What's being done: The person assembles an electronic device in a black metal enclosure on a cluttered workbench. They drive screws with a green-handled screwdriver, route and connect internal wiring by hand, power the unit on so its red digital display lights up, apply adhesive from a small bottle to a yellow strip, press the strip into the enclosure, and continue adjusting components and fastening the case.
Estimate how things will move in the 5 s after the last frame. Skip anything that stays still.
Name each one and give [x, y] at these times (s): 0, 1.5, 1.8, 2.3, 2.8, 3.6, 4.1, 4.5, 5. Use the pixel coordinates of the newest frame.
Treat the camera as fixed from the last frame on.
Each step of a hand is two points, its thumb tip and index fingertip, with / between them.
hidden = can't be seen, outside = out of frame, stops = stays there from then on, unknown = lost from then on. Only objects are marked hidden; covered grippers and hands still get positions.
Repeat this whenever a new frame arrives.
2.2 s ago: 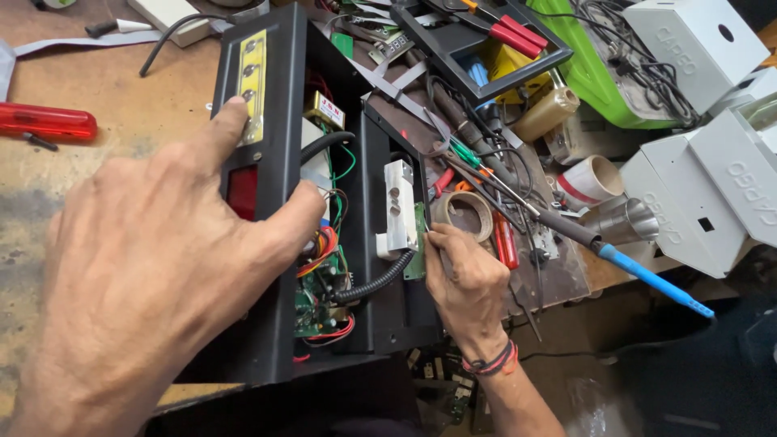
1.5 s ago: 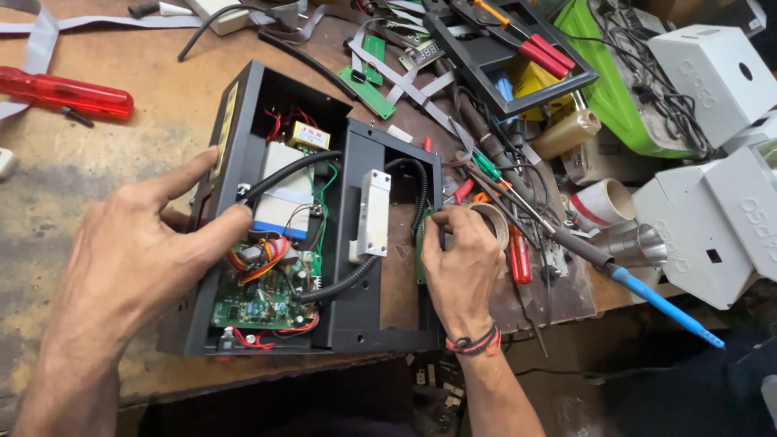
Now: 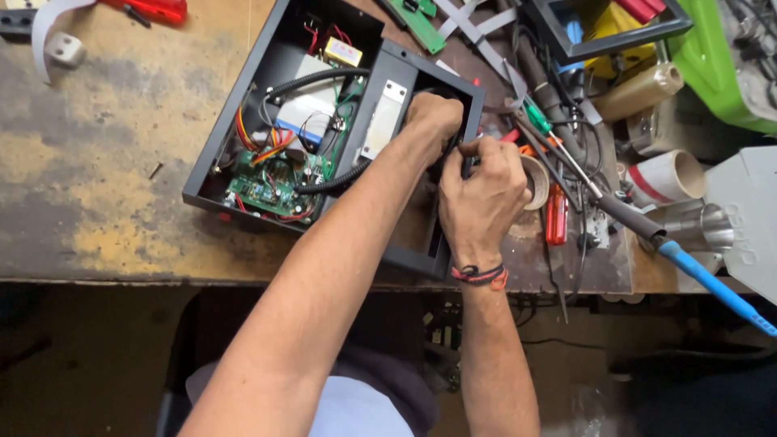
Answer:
left hand: [449, 113]/[451, 131] [454, 112]/[452, 116] [450, 127]/[453, 123] [455, 137]/[454, 125] stops
right hand: [458, 151]/[466, 151] [458, 136]/[460, 127] [450, 142]/[446, 132] [445, 122]/[447, 115] [449, 119]/[449, 111] [443, 124]/[445, 119] [442, 129]/[450, 124] [444, 128]/[451, 125] [449, 125]/[453, 116]

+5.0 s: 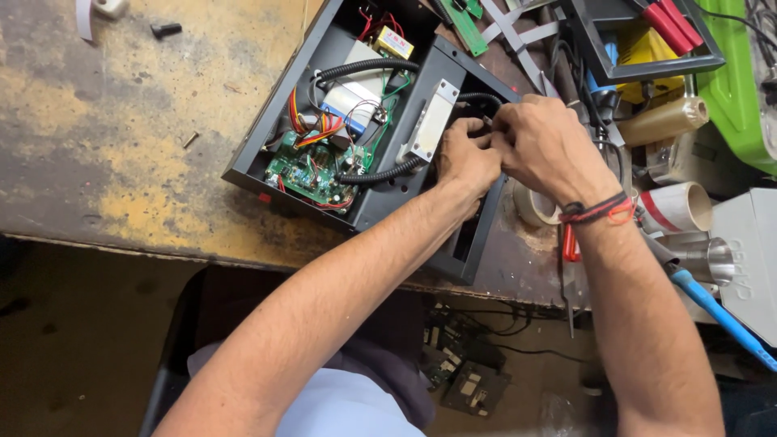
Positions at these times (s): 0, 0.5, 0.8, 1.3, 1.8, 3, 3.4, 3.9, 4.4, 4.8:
black metal device enclosure: [379, 131] [377, 130] [373, 129] [377, 126] [377, 123] [382, 123] [381, 126] [379, 125] [380, 124] [407, 113]
left hand: [500, 144]/[483, 123] [492, 154]/[475, 124] [486, 158]/[475, 124] [490, 152]/[493, 134] [492, 150]/[489, 131] [489, 137]/[488, 141] [490, 138]/[492, 140] [487, 147]/[489, 151] [488, 170]/[484, 153] [508, 205]/[494, 192]
right hand: [500, 131]/[503, 123] [494, 134]/[501, 126] [499, 125]/[498, 123] [499, 120]/[508, 114] [506, 125]/[496, 114] [521, 133]/[512, 122] [514, 137]/[510, 123] [506, 126]/[500, 123] [493, 140]/[500, 134] [568, 150]/[561, 129]

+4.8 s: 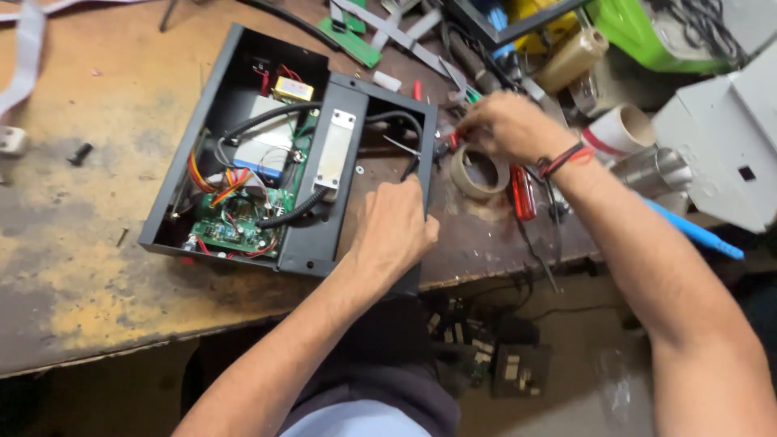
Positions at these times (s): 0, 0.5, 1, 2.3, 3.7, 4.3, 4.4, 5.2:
black metal device enclosure: [297, 164] [273, 180] [271, 180] [266, 183] [254, 190] [295, 190] [295, 190] [298, 205]
small red-handled wire cutter: [449, 143] [449, 99] [492, 99] [417, 190] [414, 179] [457, 113] stops
small green display circuit board: hidden hidden hidden hidden hidden [383, 255] [383, 255] [420, 226]
left hand: [422, 214]/[408, 205] [386, 211]/[385, 198] [391, 194]/[392, 191] [367, 190]/[371, 193] [356, 189]/[366, 181] [76, 253]/[56, 237] [81, 173]/[11, 136] [213, 152]/[182, 206]
right hand: [478, 140]/[464, 123] [475, 147]/[477, 136] [493, 79]/[473, 60] [413, 214]/[402, 186] [430, 163]/[449, 172] [462, 194]/[475, 163] [426, 242]/[444, 207] [430, 239]/[425, 200]

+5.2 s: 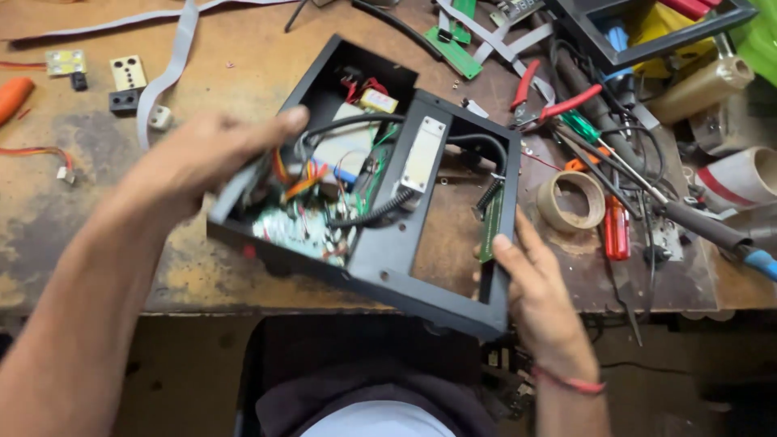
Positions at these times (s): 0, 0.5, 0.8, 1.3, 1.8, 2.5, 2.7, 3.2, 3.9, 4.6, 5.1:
black metal device enclosure: [370, 188] [396, 219] [385, 206] [366, 183] [392, 167] [378, 169] [394, 194] [403, 206] [366, 214] [363, 219] [386, 153]
small green display circuit board: [490, 226] [494, 195] [473, 157] [413, 99] [379, 62] stops
left hand: [303, 129]/[273, 177] [279, 219]/[285, 219] [316, 254]/[284, 236] [353, 266]/[340, 253] [358, 258]/[364, 258] [383, 243]/[337, 214] [349, 248]/[322, 218] [256, 206]/[263, 211] [250, 164]/[253, 124] [244, 136]/[255, 113] [267, 162]/[271, 147]
right hand: [499, 240]/[501, 200] [512, 207]/[494, 182] [488, 166]/[476, 140] [438, 85]/[434, 69] [467, 308]/[472, 274] [457, 312]/[466, 278] [568, 247]/[540, 216] [559, 345]/[505, 295] [282, 408]/[304, 387] [274, 412]/[291, 398] [538, 226]/[507, 212]

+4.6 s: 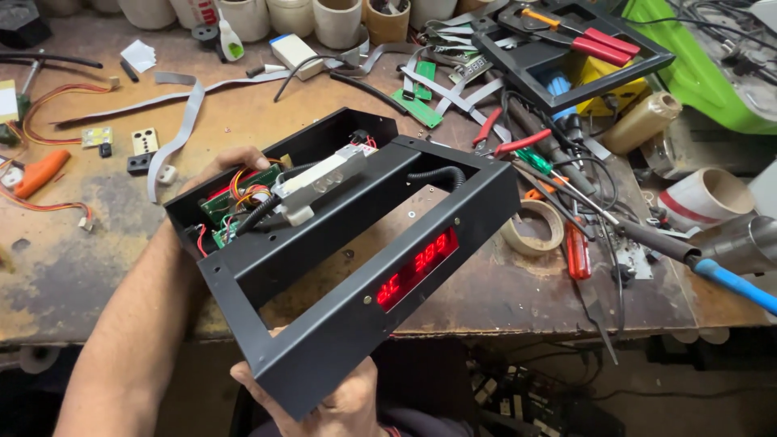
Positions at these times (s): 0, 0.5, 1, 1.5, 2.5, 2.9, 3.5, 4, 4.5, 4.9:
black metal device enclosure: [340, 243] [358, 188] [392, 199] [381, 190] [372, 189] [371, 187] [380, 186] stops
small white glue bottle with green base: [229, 40] [229, 40] [229, 40] [229, 40] [229, 40] [229, 40] [229, 40] [229, 40] [257, 37] [272, 49]
yellow keypad strip: [271, 267] [271, 267] [271, 267] [271, 267] [271, 267] [326, 285] [348, 282] stops
left hand: [250, 184]/[259, 166] [262, 198]/[268, 189] [314, 295]/[344, 262] [312, 282]/[330, 251] [344, 305]/[331, 295] [301, 300]/[285, 287] [272, 287]/[261, 272] [241, 55]/[217, 37] [271, 53]/[246, 37] [284, 64]/[273, 69]
right hand: [241, 371]/[255, 361] [484, 240]/[460, 231] [475, 121]/[463, 131] [427, 111]/[431, 123] [450, 211]/[458, 179] [463, 255]/[473, 228] [494, 243]/[493, 230] [485, 270]/[493, 269] [491, 280]/[493, 285] [499, 269]/[502, 273]

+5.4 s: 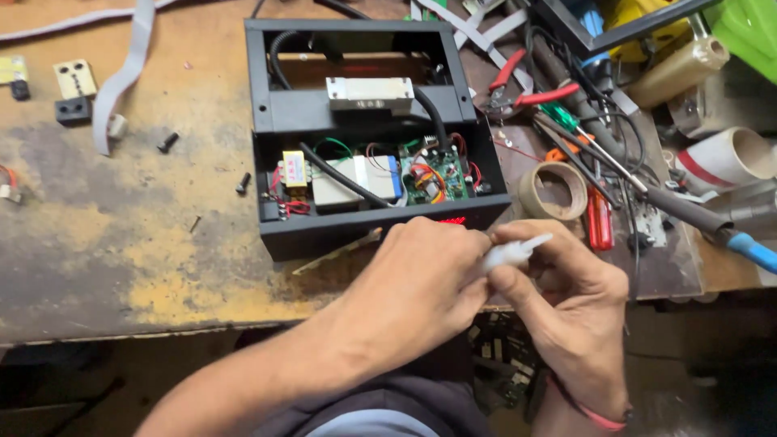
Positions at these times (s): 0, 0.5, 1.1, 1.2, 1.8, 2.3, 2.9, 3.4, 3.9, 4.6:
small white glue bottle with green base: [510, 254] [529, 226] [514, 227] [514, 227] [514, 227] [514, 227] [514, 227] [514, 227] [514, 227] [440, 277]
yellow keypad strip: [336, 252] [336, 252] [344, 270] [347, 271] [342, 270] [344, 268] [342, 272] stops
left hand: [483, 283]/[470, 278] [311, 280]/[286, 259] [325, 305]/[317, 278] [331, 309]/[321, 279] [310, 315]/[309, 282] [311, 313]/[313, 285] [306, 309]/[311, 283] [316, 315]/[318, 287] [309, 313]/[313, 287] [309, 318]/[319, 297]
right hand: [494, 273]/[501, 225] [517, 217]/[541, 210] [392, 270]/[393, 241] [356, 277]/[359, 241] [342, 297]/[340, 275] [333, 309]/[329, 286] [341, 316]/[330, 295] [333, 317]/[337, 302] [425, 397]/[446, 397] [435, 294]/[443, 256]

